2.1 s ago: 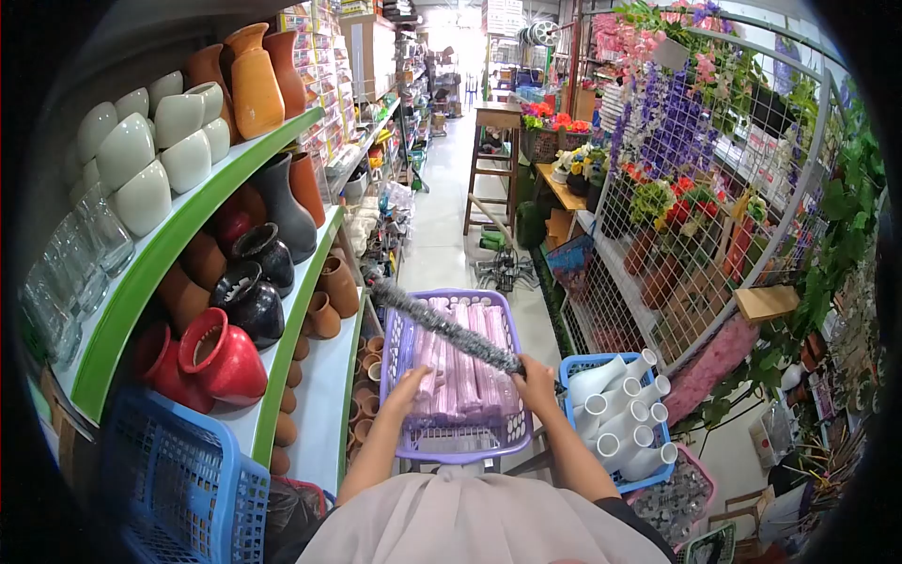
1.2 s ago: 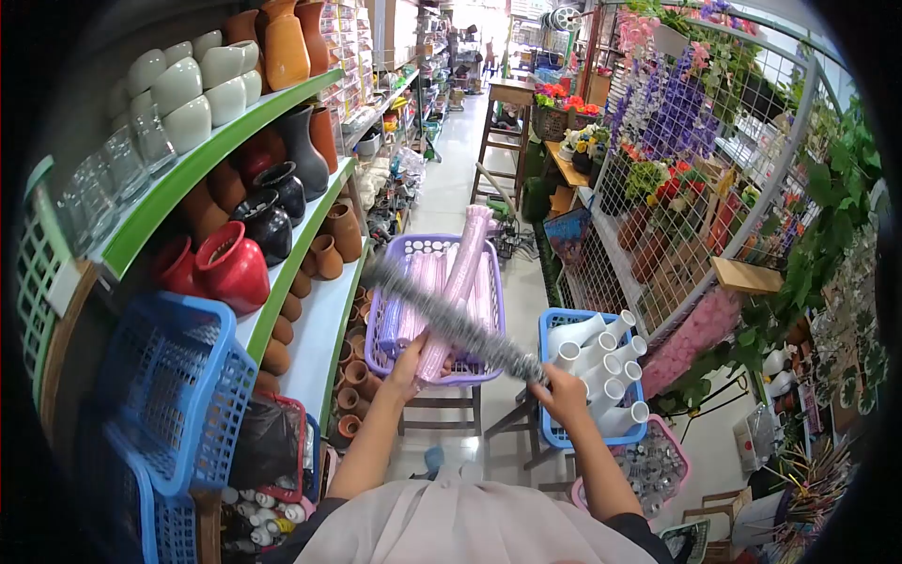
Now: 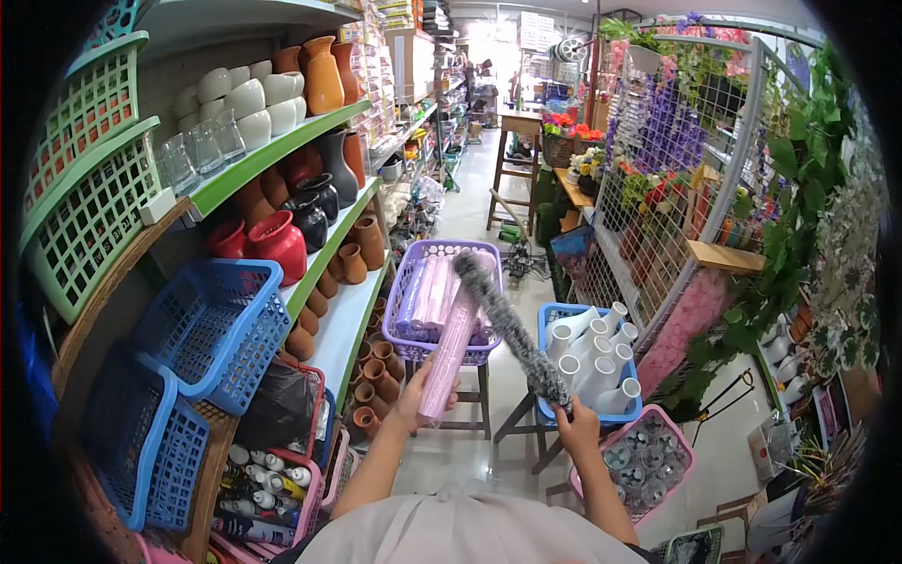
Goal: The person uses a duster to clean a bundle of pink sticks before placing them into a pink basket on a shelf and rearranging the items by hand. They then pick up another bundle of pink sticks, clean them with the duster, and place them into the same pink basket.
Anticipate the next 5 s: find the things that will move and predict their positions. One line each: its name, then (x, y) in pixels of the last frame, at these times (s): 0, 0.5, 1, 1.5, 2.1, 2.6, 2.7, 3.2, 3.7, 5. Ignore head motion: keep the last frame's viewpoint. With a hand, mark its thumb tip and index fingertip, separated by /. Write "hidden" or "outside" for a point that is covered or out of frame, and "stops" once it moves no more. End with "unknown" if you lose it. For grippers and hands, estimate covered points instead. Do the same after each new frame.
gray fluffy duster: (514, 331) (490, 401) (542, 357) (525, 373) (476, 412) (518, 345) (490, 358) (431, 346) (455, 279) (451, 290)
bundle of pink sticks: (455, 338) (486, 336) (492, 349) (489, 340) (473, 339) (459, 349) (451, 348) (422, 307) (394, 277) (432, 347)
left hand: (427, 361)/(453, 367) (450, 364)/(467, 354) (462, 372)/(487, 381) (459, 366)/(475, 362) (447, 375)/(458, 363) (432, 374)/(454, 373) (424, 372)/(447, 376) (395, 329)/(408, 322) (380, 301)/(387, 294) (431, 383)/(414, 358)
right hand: (550, 413)/(563, 406) (568, 435)/(578, 421) (588, 431)/(596, 418) (580, 433)/(590, 420) (560, 436)/(571, 424) (554, 426)/(564, 413) (546, 422)/(556, 409) (503, 364)/(511, 353) (477, 298)/(487, 297) (438, 311)/(438, 304)

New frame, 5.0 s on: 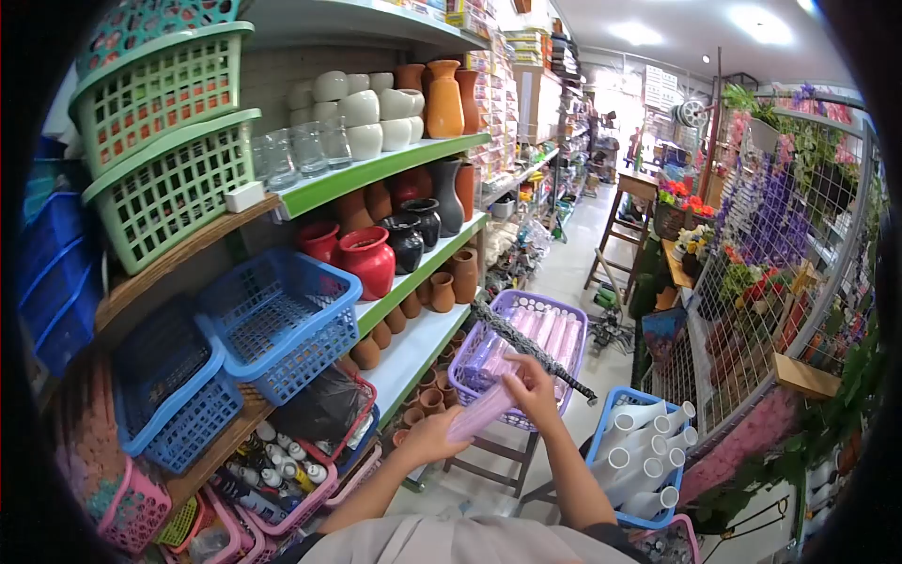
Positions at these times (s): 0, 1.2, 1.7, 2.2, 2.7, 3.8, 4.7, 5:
bundle of pink sticks: (486, 409) (256, 508) (193, 517) (130, 508) (79, 465) hidden hidden hidden
left hand: (473, 442)/(466, 412) (285, 529)/(264, 505) (230, 544)/(215, 517) (147, 517)/(154, 501) unknown
right hand: (504, 376)/(507, 369) (265, 481)/(267, 461) (197, 518)/(201, 477) outside/(194, 536) (112, 488)/(106, 458) unknown

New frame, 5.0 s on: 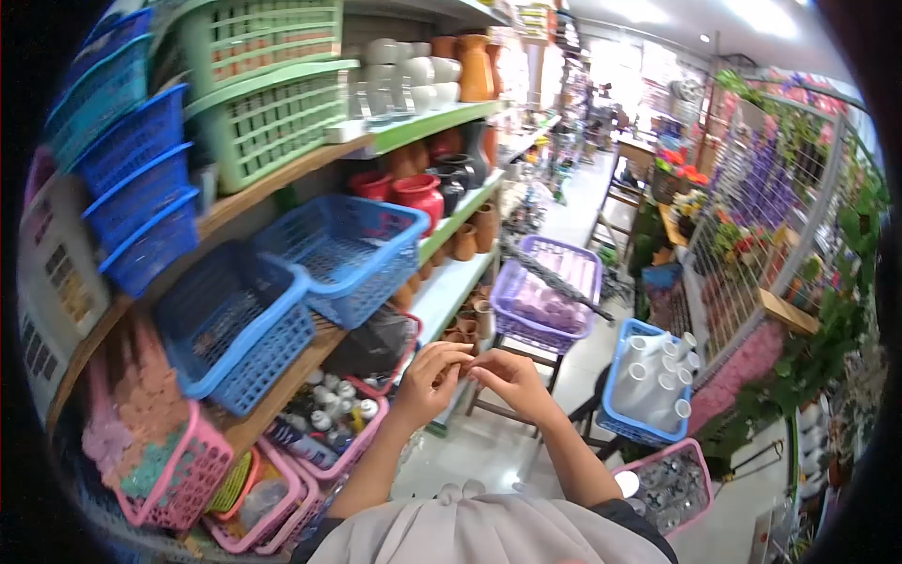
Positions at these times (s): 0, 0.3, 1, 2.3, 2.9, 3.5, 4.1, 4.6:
gray fluffy duster: (557, 282) (557, 282) (558, 279) (571, 252) (564, 262) (580, 273) (628, 298) (653, 310)
bundle of pink sticks: hidden hidden hidden (557, 260) (575, 247) (593, 257) (604, 278) (608, 303)
left hand: (456, 369)/(465, 360) (535, 358)/(543, 347) (541, 295)/(541, 294) (556, 271)/(548, 276) (554, 255)/(565, 268) (575, 263)/(586, 281) (580, 282)/(598, 299) (587, 307)/(597, 323)
right hand: (475, 374)/(471, 366) (550, 360)/(546, 356) (584, 304)/(589, 293) (595, 302)/(600, 298) (603, 305)/(609, 308) (618, 319)/(625, 319) (651, 363)/(659, 364) (660, 386)/(668, 388)

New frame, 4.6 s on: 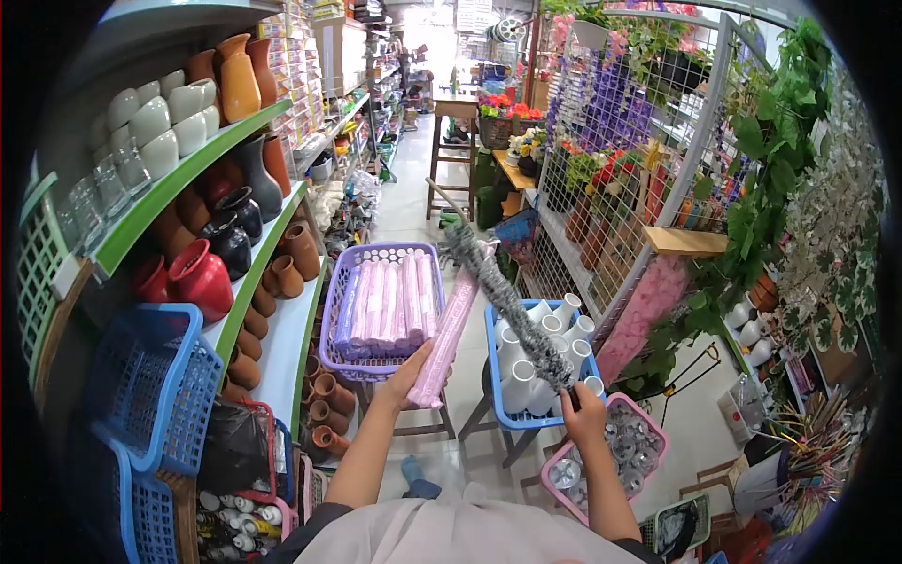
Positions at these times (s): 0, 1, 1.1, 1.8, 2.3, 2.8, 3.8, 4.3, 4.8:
gray fluffy duster: (514, 313) (439, 373) (464, 324) (446, 330) (420, 273) (380, 298) stops
bundle of pink sticks: (452, 324) (406, 315) (404, 317) (404, 328) (367, 320) (308, 282) (282, 363) (172, 494) hidden
left hand: (426, 342)/(448, 353) (383, 343)/(413, 352) (383, 341)/(413, 346) (387, 356)/(392, 339) (345, 347)/(352, 331) (294, 304)/(302, 293) (322, 409)/(271, 390) (239, 529)/(179, 517) unknown
right hand: (557, 400)/(568, 398) (530, 408)/(541, 400) (532, 397)/(544, 391) (525, 390)/(536, 384) (478, 334)/(490, 338) (423, 318)/(427, 306) (269, 363)/(268, 351) (211, 529)/(188, 506) unknown

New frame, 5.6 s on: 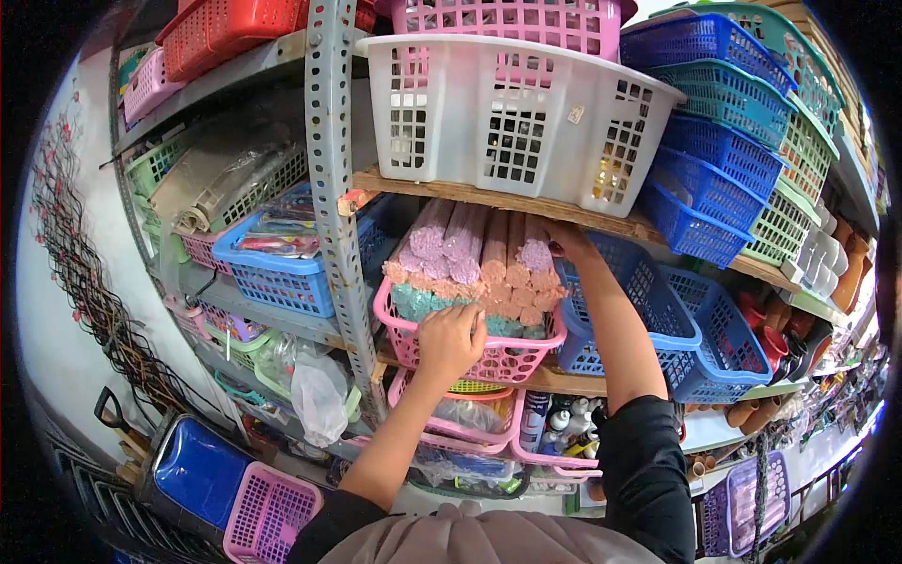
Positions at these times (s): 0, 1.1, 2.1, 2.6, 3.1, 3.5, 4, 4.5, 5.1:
gray fluffy duster: (761, 501) (761, 501) (761, 501) (761, 501) (761, 496) (795, 507) (796, 501) (805, 495) (776, 482)
bundle of pink sticks: hidden hidden hidden hidden hidden hidden (764, 500) (789, 472) (796, 484)
left hand: (479, 316)/(477, 313) (484, 319)/(485, 311) (743, 502)/(750, 498) (747, 511)/(745, 513) (742, 524)/(741, 513) (756, 527)/(751, 515) (760, 501)/(754, 506) (783, 466)/(782, 481) (787, 474)/(782, 490)
right hand: (532, 208)/(539, 206) (603, 272)/(607, 280) (752, 501)/(747, 502) (754, 527)/(755, 528) (752, 529)/(760, 526) (765, 531)/(762, 540) (764, 532)/(765, 538) stops

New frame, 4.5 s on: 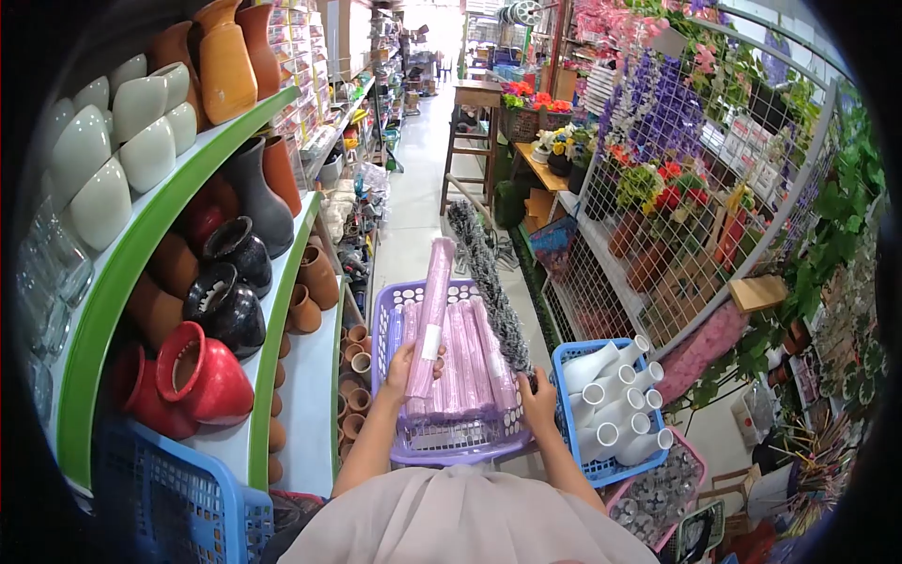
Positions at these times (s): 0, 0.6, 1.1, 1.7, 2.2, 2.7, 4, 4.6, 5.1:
gray fluffy duster: (492, 293) (438, 370) (484, 318) (441, 374) (437, 383) (464, 327) (489, 298) (469, 378) (481, 399)
bundle of pink sticks: (431, 324) (462, 316) (462, 324) (442, 321) (438, 319) (434, 321) (430, 355) (399, 389) (382, 463)
left hand: (413, 338)/(438, 344) (432, 340)/(456, 347) (442, 345)/(453, 339) (420, 342)/(440, 342) (412, 341)/(441, 352) (415, 344)/(435, 350) (408, 364)/(417, 349) (384, 415)/(388, 394) (395, 505)/(369, 471)
right hand: (519, 378)/(526, 371) (529, 398)/(535, 385) (540, 388)/(550, 379) (527, 404)/(535, 389) (525, 404)/(532, 389) (528, 393)/(537, 381) (531, 371)/(540, 373) (507, 404)/(512, 382) (439, 510)/(426, 494)

